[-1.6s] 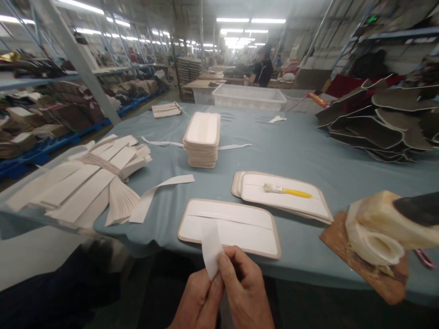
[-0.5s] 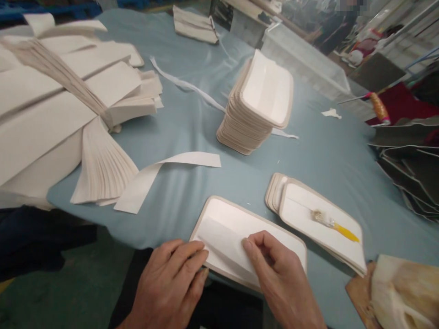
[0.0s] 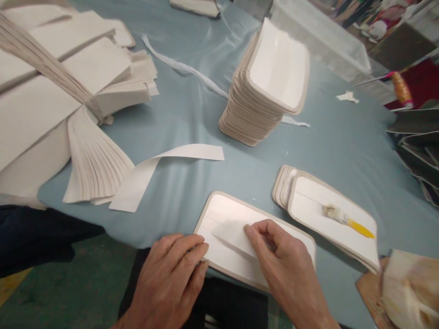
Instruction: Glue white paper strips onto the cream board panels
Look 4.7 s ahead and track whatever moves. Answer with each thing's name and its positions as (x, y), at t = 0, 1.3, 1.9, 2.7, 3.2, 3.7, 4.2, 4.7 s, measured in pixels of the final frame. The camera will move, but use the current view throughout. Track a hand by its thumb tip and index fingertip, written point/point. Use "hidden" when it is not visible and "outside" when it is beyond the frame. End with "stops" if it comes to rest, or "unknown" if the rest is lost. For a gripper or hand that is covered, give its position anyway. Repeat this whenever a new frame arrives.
white paper strip: (244, 240) (235, 234) (237, 229) (238, 229) (241, 231) (238, 228) (237, 228) (232, 226)
left hand: (200, 257)/(210, 250) (201, 254)/(208, 247) (200, 253)/(207, 247) (200, 253)/(208, 248) (200, 253)/(208, 248) (200, 253)/(207, 248) (198, 256)/(207, 251) (194, 241)/(212, 223)
right hand: (247, 227)/(251, 244) (228, 225)/(229, 238) (225, 219)/(227, 234) (229, 217)/(229, 231) (228, 219)/(230, 237) (227, 219)/(227, 235) (225, 217)/(226, 232) (226, 216)/(226, 226)

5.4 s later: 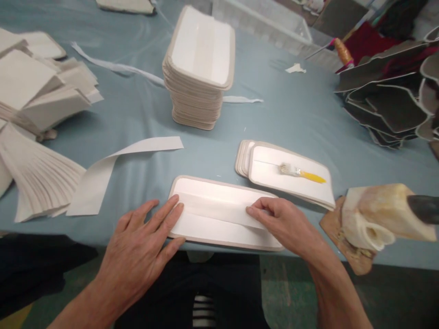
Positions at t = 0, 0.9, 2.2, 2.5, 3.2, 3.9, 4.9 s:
white paper strip: (223, 210) (215, 204) (212, 200) (215, 201) (226, 203) stops
right hand: (249, 208)/(257, 222) (284, 211)/(290, 224) (281, 210)/(284, 218) (292, 210)/(290, 212) (228, 251)/(246, 212) (230, 251)/(251, 212) (233, 246)/(255, 210)

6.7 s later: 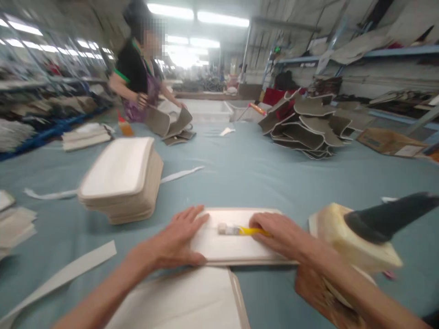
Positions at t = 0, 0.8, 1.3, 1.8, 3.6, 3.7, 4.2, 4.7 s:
yellow-handled glue brush: (242, 230) (243, 249) (231, 250) (234, 251) (250, 249) (239, 238) (223, 224) (216, 215)
cream board panel: (175, 306) (170, 326) (169, 328) outside outside stops
left hand: (197, 261)/(208, 218) (181, 277)/(191, 269) (191, 276)/(198, 272) (202, 283)/(204, 281) (157, 327)/(169, 286) (196, 292)/(206, 263) (211, 267)/(215, 254) (208, 264)/(214, 256)
right hand: (260, 233)/(257, 233) (250, 260)/(251, 265) (241, 264)/(241, 266) (244, 267)/(243, 268) (265, 261)/(264, 269) (256, 245)/(259, 265) (228, 217)/(234, 224) (210, 208)/(219, 216)

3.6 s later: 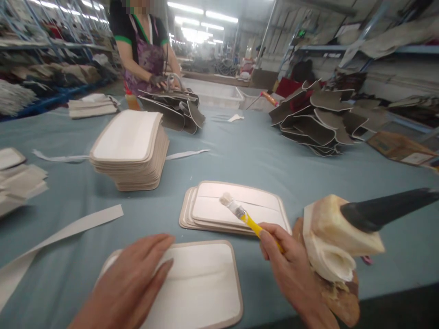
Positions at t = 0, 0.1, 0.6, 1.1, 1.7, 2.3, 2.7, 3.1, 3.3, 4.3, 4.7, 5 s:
yellow-handled glue brush: (248, 220) (239, 210) (224, 199) (220, 189) (223, 191) (220, 190) (258, 195) (292, 201) (305, 205) (238, 191) (295, 205) (295, 209)
left hand: (159, 272)/(170, 243) (195, 249)/(205, 228) (208, 234)/(213, 224) (206, 231)/(211, 226) (205, 231)/(213, 223) (207, 230)/(212, 226) (211, 228)/(214, 220) (218, 226)/(215, 220) (218, 227)/(218, 218) (215, 224)/(214, 223) (214, 225)/(215, 219) (215, 223)/(217, 212)
right hand: (261, 230)/(258, 239) (255, 216)/(254, 234) (230, 192)/(233, 201) (214, 181)/(221, 191) (221, 181)/(225, 192) (218, 182)/(220, 192) (257, 187)/(257, 198) (291, 194)/(291, 206) (303, 198)/(301, 212) (239, 183)/(235, 191) (295, 198)/(291, 208) (298, 202)/(295, 211)

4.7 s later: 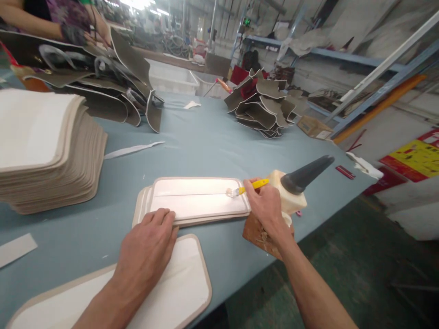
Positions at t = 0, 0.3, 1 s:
yellow-handled glue brush: (248, 187) (248, 190) (270, 204)
right hand: (246, 181)/(245, 190) (249, 184)/(249, 192) (270, 195)/(264, 201)

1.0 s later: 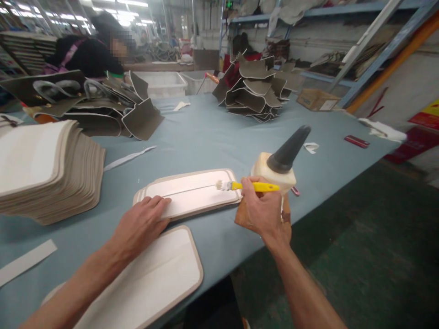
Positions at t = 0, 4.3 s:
yellow-handled glue brush: (247, 186) (209, 194)
cream board panel: (192, 193) (128, 300)
white paper strip: (17, 267) outside
right hand: (244, 178)/(243, 185) outside

